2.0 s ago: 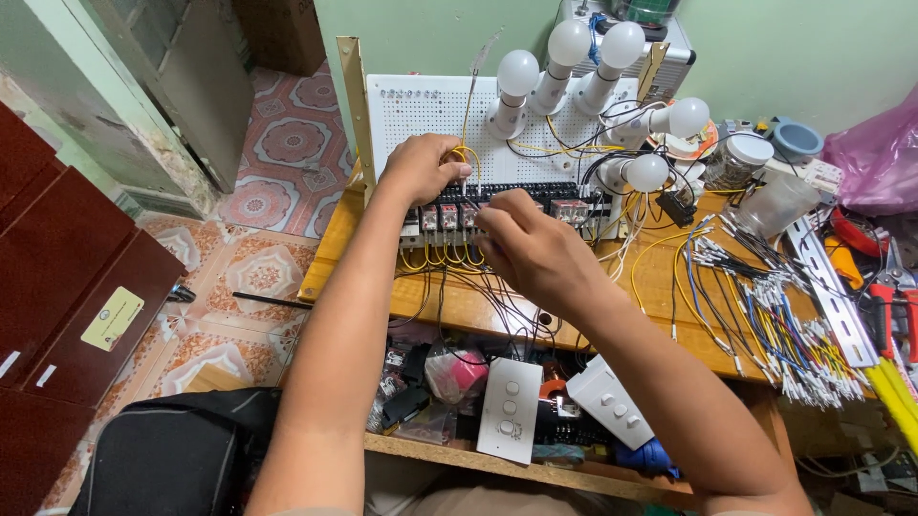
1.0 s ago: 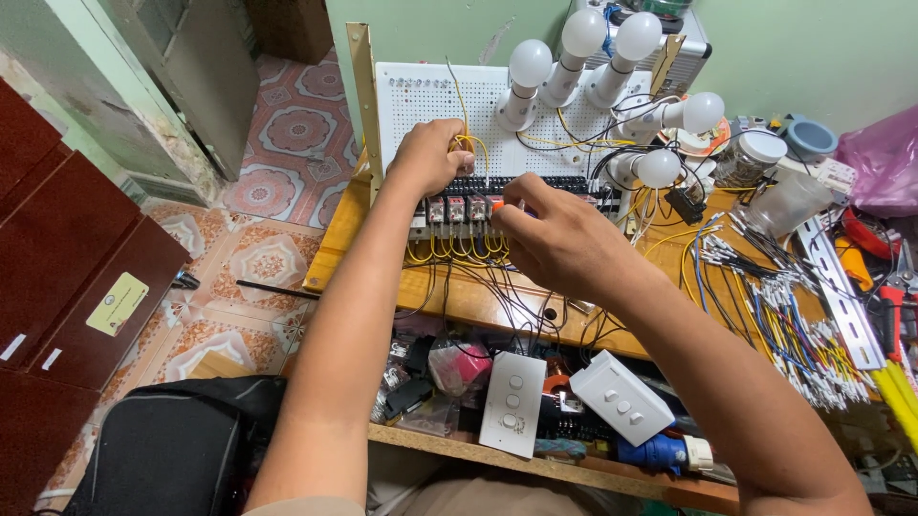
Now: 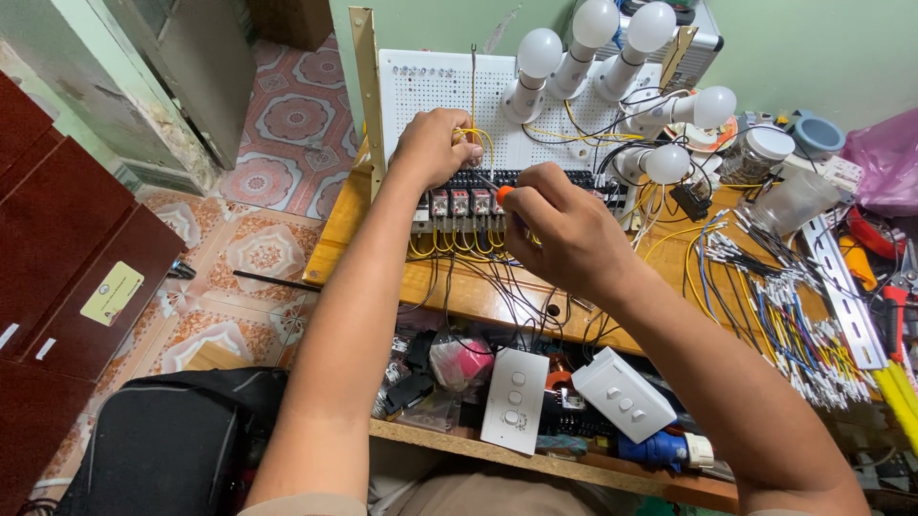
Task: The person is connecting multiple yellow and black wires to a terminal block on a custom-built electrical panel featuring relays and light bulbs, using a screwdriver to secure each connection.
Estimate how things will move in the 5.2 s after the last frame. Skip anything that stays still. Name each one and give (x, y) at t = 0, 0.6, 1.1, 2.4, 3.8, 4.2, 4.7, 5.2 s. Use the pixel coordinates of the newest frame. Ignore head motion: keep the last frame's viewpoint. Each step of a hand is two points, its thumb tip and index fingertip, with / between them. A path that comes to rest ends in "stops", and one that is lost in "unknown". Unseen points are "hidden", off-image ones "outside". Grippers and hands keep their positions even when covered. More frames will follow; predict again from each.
orange and blue screwdriver: (506, 195) (508, 200) (517, 192) (515, 197) (490, 188) (503, 197) (534, 197) (536, 199)
right hand: (511, 212)/(507, 208) (492, 221)/(490, 210) (496, 210)/(504, 206) (494, 217)/(500, 213) (486, 218)/(486, 207) (507, 212)/(516, 200) (542, 209)/(550, 192) (544, 208)/(552, 190)

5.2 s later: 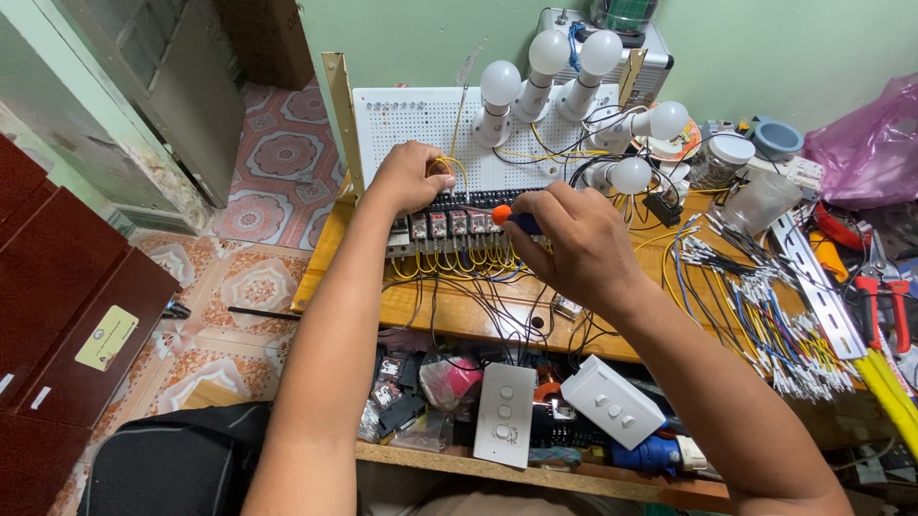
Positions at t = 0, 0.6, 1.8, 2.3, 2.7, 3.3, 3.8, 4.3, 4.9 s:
orange and blue screwdriver: (502, 215) (500, 215) (485, 218) (486, 217) (474, 225) (462, 217) (470, 225) (599, 286) (614, 295)
yellow jumper wire: (456, 132) (456, 132) (455, 135) (456, 132) (457, 132) (457, 132) (458, 132) (465, 137) (481, 164)
left hand: (455, 182)/(450, 182) (455, 184)/(449, 184) (455, 189)/(450, 186) (456, 190)/(450, 187) (456, 190)/(451, 186) (458, 189)/(453, 186) (457, 191)/(453, 186) (457, 158)/(466, 137) (490, 160)/(486, 167)
right hand: (511, 223)/(516, 206) (509, 224)/(514, 206) (490, 229)/(495, 214) (491, 229)/(496, 214) (484, 246)/(479, 232) (465, 245)/(462, 224) (475, 248)/(483, 246) (618, 295)/(631, 286) (634, 299)/(646, 296)

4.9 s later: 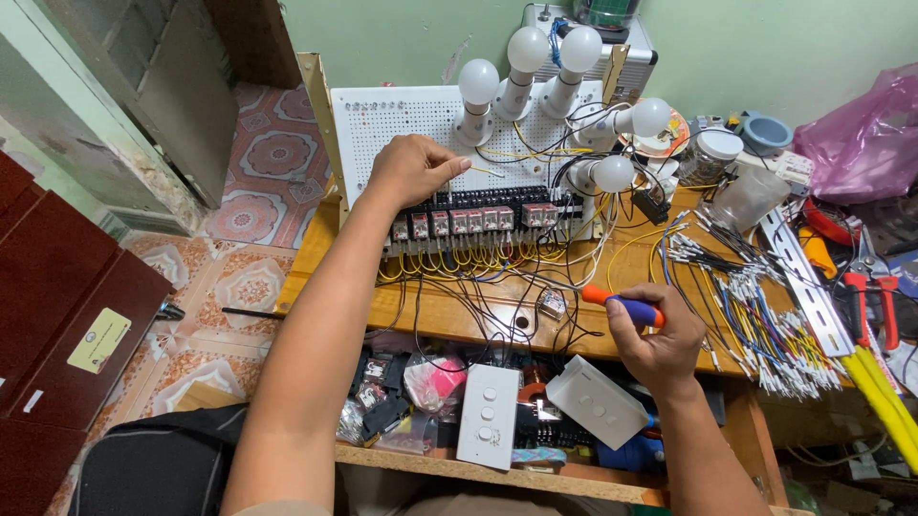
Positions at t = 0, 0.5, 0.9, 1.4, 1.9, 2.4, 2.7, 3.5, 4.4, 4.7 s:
orange and blue screwdriver: (594, 294) (569, 279) (546, 281) (537, 281) (537, 283) (536, 284) (535, 285) (546, 274) (498, 220) (480, 204)
yellow jumper wire: (459, 162) (446, 164) (445, 158) (446, 160) (437, 158) (445, 158) (446, 157) stops
left hand: (468, 158)/(465, 166) (456, 168)/(457, 166) (451, 160)/(451, 160) (458, 168)/(457, 163) (453, 162)/(449, 160) (460, 165)/(452, 162) (462, 170)/(457, 162) (461, 182)/(465, 171) stops
right hand: (613, 298)/(626, 294) (579, 306)/(585, 293) (552, 311)/(551, 295) (546, 309)/(541, 295) (546, 310)/(542, 295) (547, 311)/(543, 296) (546, 312)/(542, 297) (556, 302)/(557, 285) (507, 233)/(503, 224) (471, 235)/(483, 221)

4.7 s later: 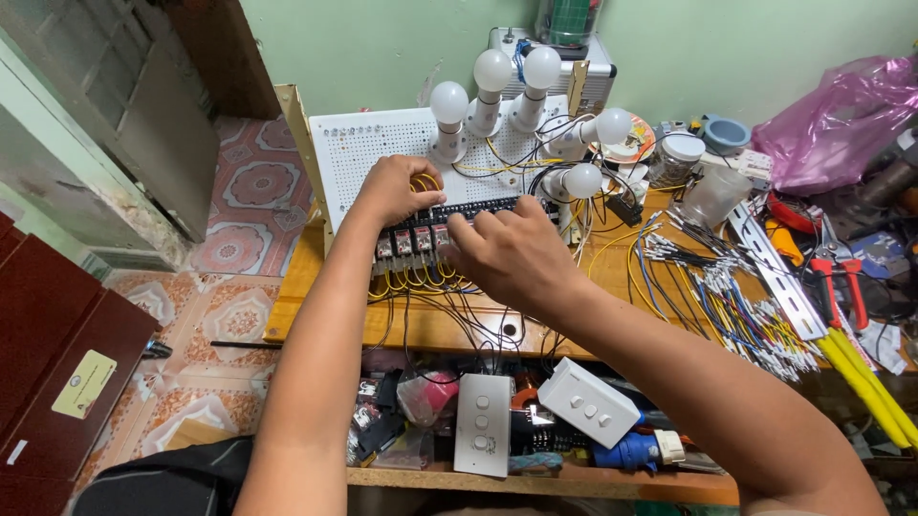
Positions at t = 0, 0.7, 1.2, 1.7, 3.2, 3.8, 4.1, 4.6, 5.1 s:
orange and blue screwdriver: (453, 222) (468, 225) (466, 227) (469, 229) (464, 234) (469, 234) (464, 238) (468, 232) (470, 231)
right hand: (447, 252)/(458, 237) (464, 245)/(468, 239) (462, 245)/(466, 239) (462, 248)/(471, 242) (461, 252)/(443, 244) (467, 255)/(445, 245) (465, 261)/(443, 252) (475, 256)/(453, 244) (477, 255)/(457, 245)

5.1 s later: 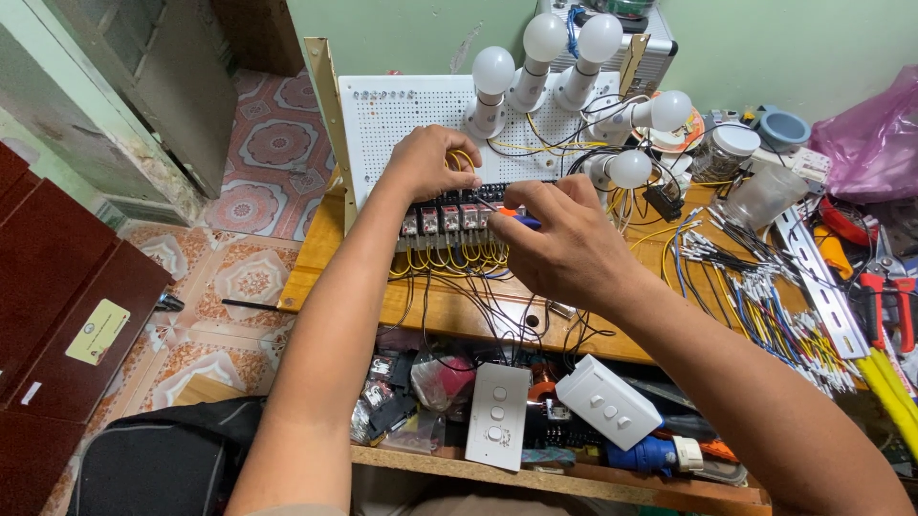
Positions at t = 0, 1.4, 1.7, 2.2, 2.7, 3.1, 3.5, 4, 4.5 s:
orange and blue screwdriver: (508, 212) (507, 214) (501, 215) (497, 210) (505, 230) (627, 273) outside outside (832, 319)
left hand: (475, 183)/(479, 164) (480, 188)/(481, 174) (482, 188)/(481, 176) (479, 186)/(478, 174) (482, 173)/(477, 164) (476, 152)/(465, 144) (474, 142)/(456, 137) (471, 148)/(456, 144) (465, 149)/(453, 146)
right hand: (512, 238)/(492, 226) (516, 240)/(493, 227) (506, 241)/(492, 217) (507, 244)/(494, 219) (503, 243)/(508, 231) (654, 288)/(655, 269) outside outside (805, 321)/(827, 342)

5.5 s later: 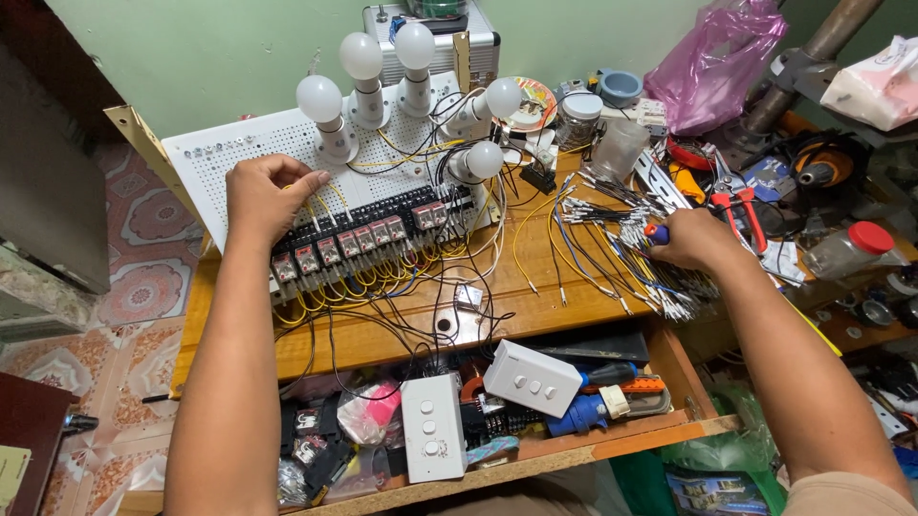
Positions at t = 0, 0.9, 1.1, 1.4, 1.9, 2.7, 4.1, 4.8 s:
orange and blue screwdriver: (657, 232) (670, 226) (666, 230) (663, 231) (723, 191) (544, 179) hidden hidden
yellow jumper wire: hidden hidden hidden hidden (704, 175) (483, 147) (304, 141) (261, 132)
left hand: (325, 173)/(312, 171) (325, 176)/(312, 178) (324, 178)/(312, 179) (326, 176)/(313, 181) (325, 175)/(313, 180) (313, 158)/(313, 183) (322, 178)/(322, 185) (285, 152)/(290, 163)
right hand: (655, 253)/(666, 246) (659, 243)/(672, 241) (648, 251)/(673, 256) (650, 249)/(672, 255) (696, 199)/(707, 212) (501, 188)/(498, 171) unknown

